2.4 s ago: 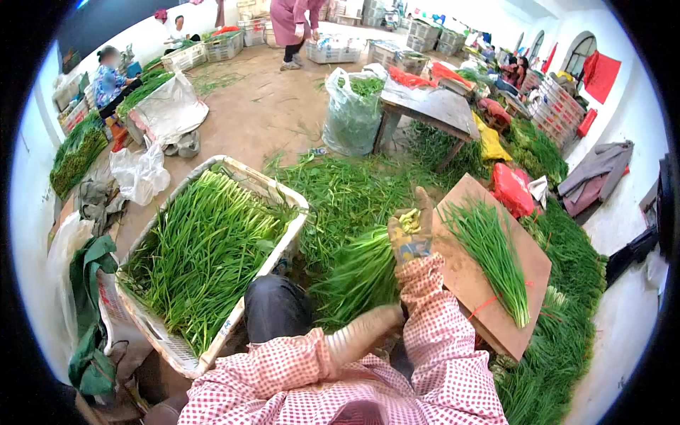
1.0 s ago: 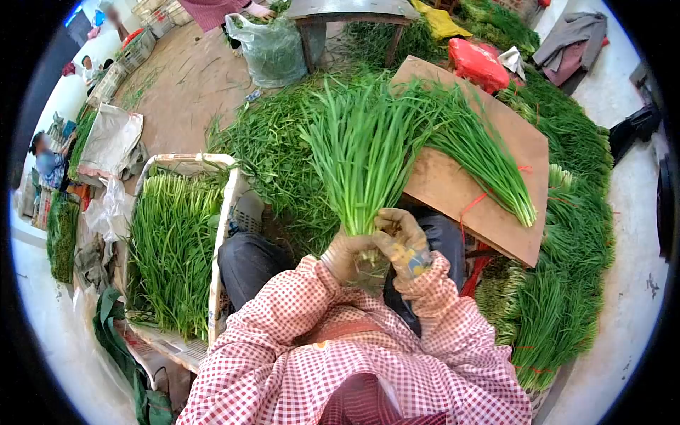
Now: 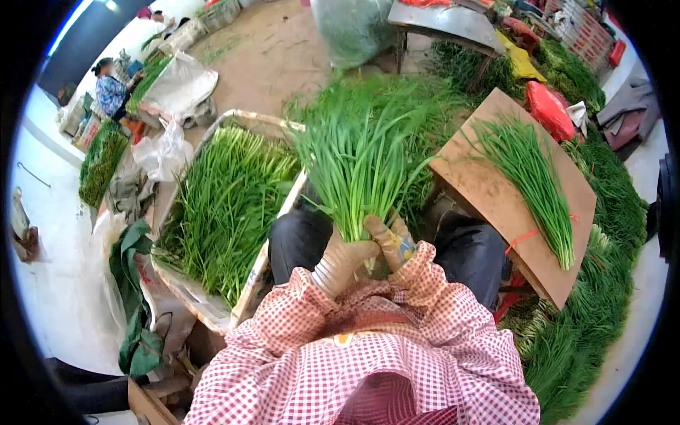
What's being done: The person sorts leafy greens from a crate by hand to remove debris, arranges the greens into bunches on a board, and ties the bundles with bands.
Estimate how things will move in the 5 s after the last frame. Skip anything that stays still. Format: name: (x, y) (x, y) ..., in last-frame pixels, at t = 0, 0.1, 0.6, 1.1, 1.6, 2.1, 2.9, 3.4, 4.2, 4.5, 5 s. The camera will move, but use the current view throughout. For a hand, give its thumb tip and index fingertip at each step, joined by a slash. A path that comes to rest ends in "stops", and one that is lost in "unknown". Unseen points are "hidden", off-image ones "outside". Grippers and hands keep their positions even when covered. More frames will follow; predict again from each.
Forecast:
large bunch of green chives: (358, 175) (352, 177) (305, 159) (290, 199) (290, 208) (249, 164) (246, 191) (265, 189) (419, 163) (549, 155) (534, 167)
left hand: (378, 238)/(375, 207) (373, 248)/(363, 220) (307, 256)/(285, 222) (290, 286)/(274, 258) (291, 289)/(276, 256) (251, 238)/(252, 211) (314, 186)/(316, 183) (367, 201)/(365, 191) (377, 166)/(402, 142) (483, 87)/(487, 85) (559, 227)/(580, 210)
right hand: (368, 217)/(371, 196) (366, 221)/(365, 220) (344, 265)/(342, 259) (334, 184)/(337, 160) (322, 219)/(320, 205) (459, 128)/(460, 125) (338, 182)/(349, 177) (307, 205)/(301, 174) (465, 226)/(476, 176) (568, 220)/(582, 205) (550, 254)/(566, 238)

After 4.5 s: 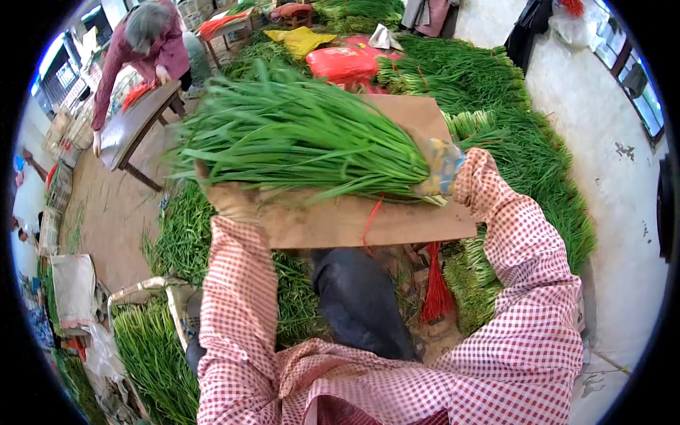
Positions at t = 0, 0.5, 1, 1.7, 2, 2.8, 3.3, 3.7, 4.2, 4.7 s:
large bunch of green chives: (313, 143) (334, 148) (351, 142) (350, 152) (354, 157) (369, 164) (360, 161) (339, 157) (336, 154) (332, 163)
left hand: (196, 160)/(210, 143) (383, 200)/(391, 164) (388, 193)/(402, 153) (388, 203)/(396, 158) (388, 204)/(396, 158) (387, 204)/(401, 145) (386, 206)/(405, 153) (389, 203)/(397, 147) (367, 196)/(396, 144) (372, 207)/(385, 163)
right hand: (395, 176)/(406, 140) (418, 204)/(426, 170) (422, 197)/(405, 154) (409, 183)/(406, 175) (427, 181)/(426, 181) (499, 193)/(489, 179) (456, 165)/(439, 157) (406, 198)/(407, 151) (406, 201)/(406, 162) (409, 199)/(400, 160)

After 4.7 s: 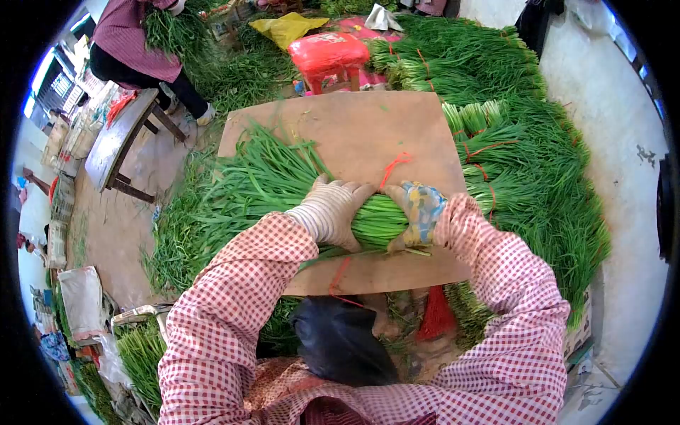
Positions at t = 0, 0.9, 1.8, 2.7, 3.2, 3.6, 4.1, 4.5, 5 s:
large bunch of green chives: (300, 197) (287, 204) (287, 208) (293, 210) (294, 209) (293, 207) (291, 207) (292, 212) (298, 222)
red tie band: (340, 273) (333, 275) (368, 212) (375, 244) (357, 231) (354, 231) (343, 243) (347, 249) (359, 239)
left hand: (350, 249)/(369, 188) (355, 248)/(368, 196) (360, 252)/(369, 189) (361, 251)/(365, 188) (361, 252)/(365, 189) (360, 253)/(363, 192) (361, 250)/(364, 189) (356, 249)/(365, 184) (366, 240)/(356, 224)
right hand: (394, 240)/(387, 186) (371, 205)/(362, 200) (356, 282)/(343, 269) (385, 251)/(395, 212) (382, 244)/(399, 188) (380, 213)/(393, 172) (360, 218)/(366, 211) (391, 259)/(393, 249) (408, 192)/(396, 195)

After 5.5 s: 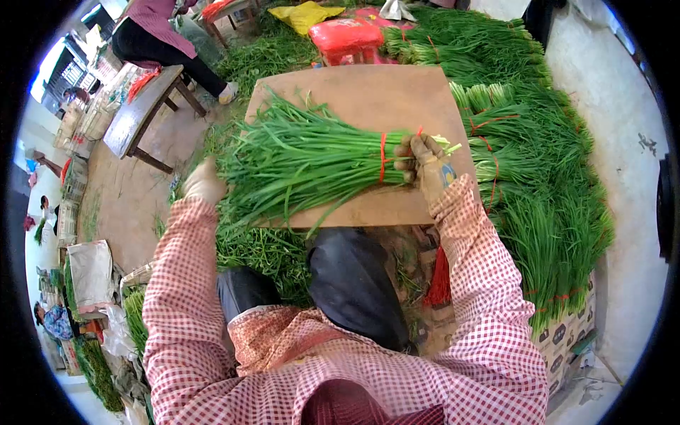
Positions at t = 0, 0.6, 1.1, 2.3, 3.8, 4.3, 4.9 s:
large bunch of green chives: (324, 159) (323, 154) (298, 154) (352, 165) (342, 59) (291, 166) (295, 170)
red tie band: (382, 157) (388, 154) (359, 170) (354, 204) hidden hidden hidden
left hand: (228, 173)/(222, 160) (377, 184)/(385, 134) (364, 188)/(377, 156) (380, 233)/(382, 225) (360, 160)/(352, 128) (339, 275)/(341, 253) (294, 229)/(277, 225)
right hand: (414, 137)/(405, 141) (389, 157)/(382, 151) (373, 194)/(364, 188) (356, 195)/(368, 193) (340, 163)/(338, 104) (368, 188)/(357, 134) (366, 190)/(358, 139)

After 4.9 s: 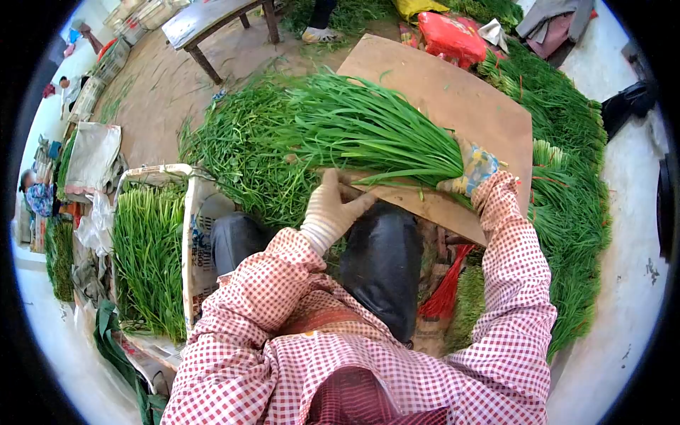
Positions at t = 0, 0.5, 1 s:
large bunch of green chives: (382, 136) (379, 135) (413, 150)
left hand: (370, 194)/(349, 181) (315, 185)/(312, 178) (451, 210)/(488, 155)
right hand: (444, 187)/(454, 139) (443, 186)/(457, 135) (443, 209)/(458, 166)

